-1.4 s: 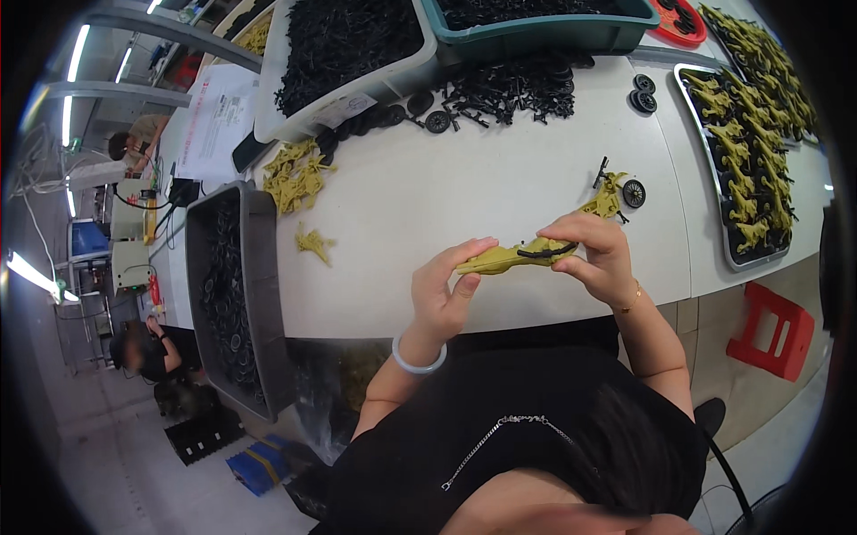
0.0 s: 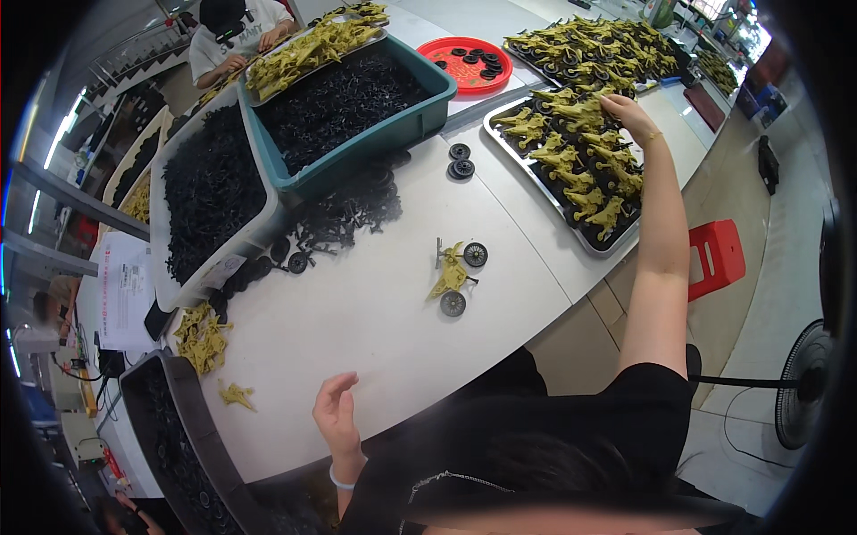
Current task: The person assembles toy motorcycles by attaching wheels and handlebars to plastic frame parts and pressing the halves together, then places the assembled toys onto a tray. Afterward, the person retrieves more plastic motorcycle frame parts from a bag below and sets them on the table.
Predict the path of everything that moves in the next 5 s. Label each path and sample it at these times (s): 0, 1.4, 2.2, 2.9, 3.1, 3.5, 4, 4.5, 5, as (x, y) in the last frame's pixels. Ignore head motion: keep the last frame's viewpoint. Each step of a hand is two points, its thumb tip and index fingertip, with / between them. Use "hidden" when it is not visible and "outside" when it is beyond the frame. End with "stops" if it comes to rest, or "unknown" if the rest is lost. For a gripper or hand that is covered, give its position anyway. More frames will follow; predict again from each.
yellow toy motorcycle: (454, 274) (454, 274) (409, 320) (399, 333) (400, 334) (401, 338) (396, 362) (394, 368) (394, 369)
yellow plastic frame half: (236, 395) (261, 374) (375, 335) (375, 333) (376, 334) (377, 335) (373, 353) (367, 359) (366, 360)
left hand: (347, 392)/(347, 375) (282, 400)/(270, 390) (408, 347)/(396, 327) (403, 354)/(392, 339) (403, 354)/(394, 339) (396, 352)/(379, 329) (399, 370)/(388, 341) (400, 372)/(392, 351) (398, 372)/(390, 351)
right hand: (597, 100)/(592, 105) (505, 252)/(506, 248) (424, 342)/(435, 341) (421, 345)/(432, 345) (422, 347)/(433, 347) (421, 350)/(427, 347) (421, 367)/(419, 360) (416, 377)/(411, 363) (416, 375)/(411, 361)

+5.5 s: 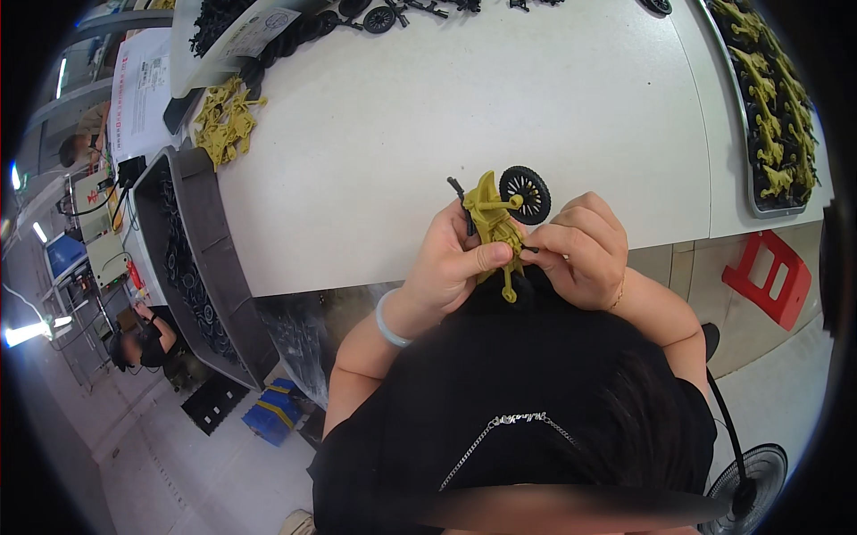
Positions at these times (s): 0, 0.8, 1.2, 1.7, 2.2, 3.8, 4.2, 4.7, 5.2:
yellow toy motorcycle: (497, 225) (500, 215) (497, 212) (505, 200) (544, 207) (721, 96) hidden hidden hidden
yellow plastic frame half: (499, 233) (501, 221) (499, 223) (499, 208) (535, 215) hidden hidden hidden hidden
left hand: (508, 244)/(505, 205) (513, 239)/(503, 192) (520, 246)/(499, 188) (518, 228)/(504, 181) (518, 246)/(504, 197) (437, 209)/(443, 208) (435, 225)/(440, 222) (402, 308)/(403, 324) (346, 313)/(346, 306)
right hand: (520, 254)/(528, 237) (525, 243)/(541, 231) (519, 238)/(528, 211) (533, 216)/(537, 180) (591, 213)/(588, 177) (753, 117)/(746, 93) unknown

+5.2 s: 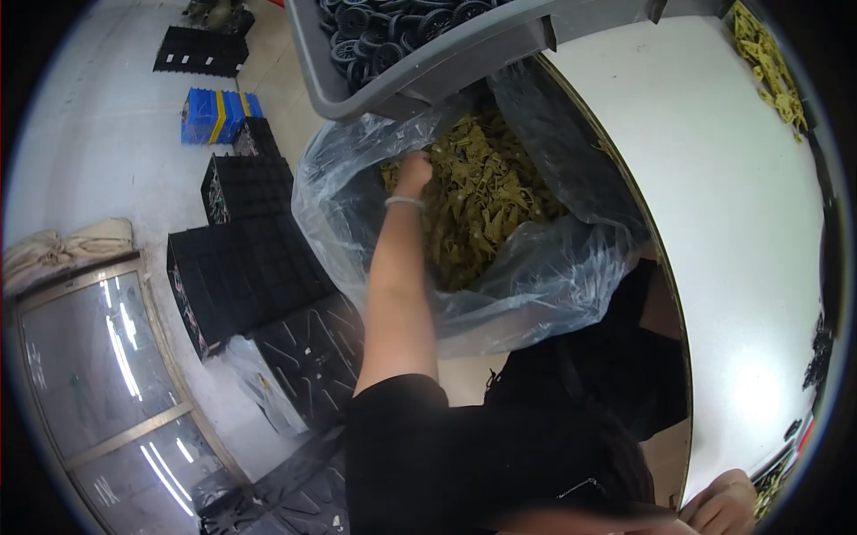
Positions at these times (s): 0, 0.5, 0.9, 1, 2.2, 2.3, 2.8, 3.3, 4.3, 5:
handful of yellow frame parts: hidden hidden hidden hidden (455, 142) (447, 161) (461, 162) (489, 184) hidden hidden
left hand: (423, 163)/(428, 158) (440, 153)/(426, 144) (457, 173)/(457, 155) (505, 151)/(501, 141) (454, 149)/(440, 130) (447, 168)/(436, 143) (459, 180)/(449, 147) (506, 188)/(495, 170) (789, 295)/(781, 260) (449, 202)/(440, 189)

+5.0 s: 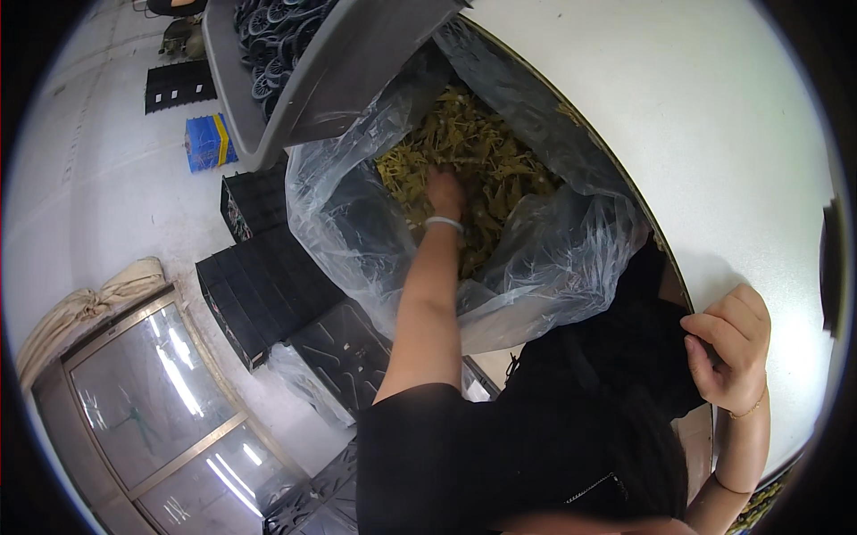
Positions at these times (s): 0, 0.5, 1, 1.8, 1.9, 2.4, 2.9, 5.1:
handful of yellow frame parts: hidden (421, 178) (428, 205) (439, 195) (468, 199) (756, 215) hidden hidden
left hand: (464, 175)/(452, 164) (436, 191)/(428, 180) (447, 215)/(435, 207) (472, 209)/(456, 191) (460, 212)/(444, 190) (716, 257)/(778, 148) unknown
right hand: (694, 343)/(695, 330) (694, 349)/(697, 329) (695, 350)/(698, 330) (694, 340)/(698, 326) (686, 345)/(695, 336) (672, 350)/(676, 336) (691, 353)/(697, 342) (701, 341)/(703, 327)

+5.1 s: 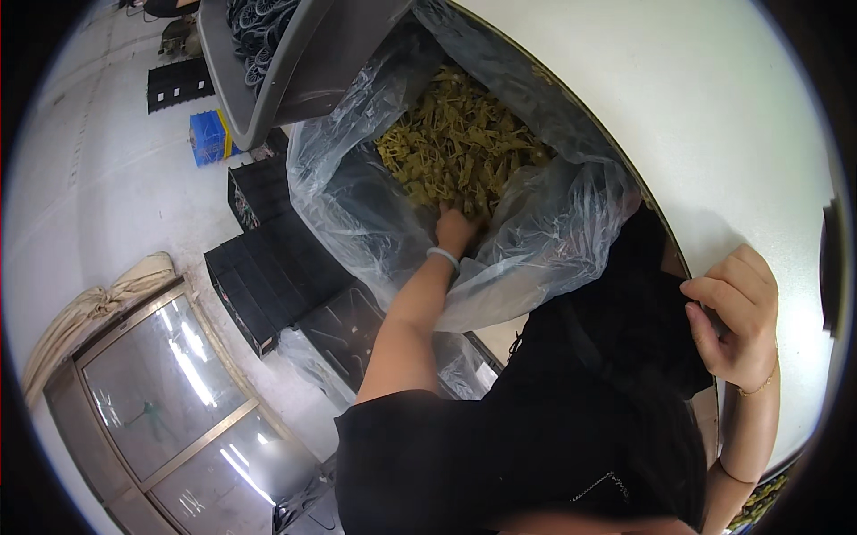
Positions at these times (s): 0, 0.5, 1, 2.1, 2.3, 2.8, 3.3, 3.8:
handful of yellow frame parts: hidden hidden hidden hidden (462, 199) (440, 172) hidden hidden
left hand: (481, 219)/(463, 210) (421, 244)/(436, 186) unknown
right hand: (699, 313)/(700, 298) (676, 309)/(686, 302) (673, 323)/(673, 311) (699, 299)/(699, 290) (704, 304)/(706, 294) (688, 306)/(696, 299) (660, 314)/(665, 300) (670, 306)/(665, 289)

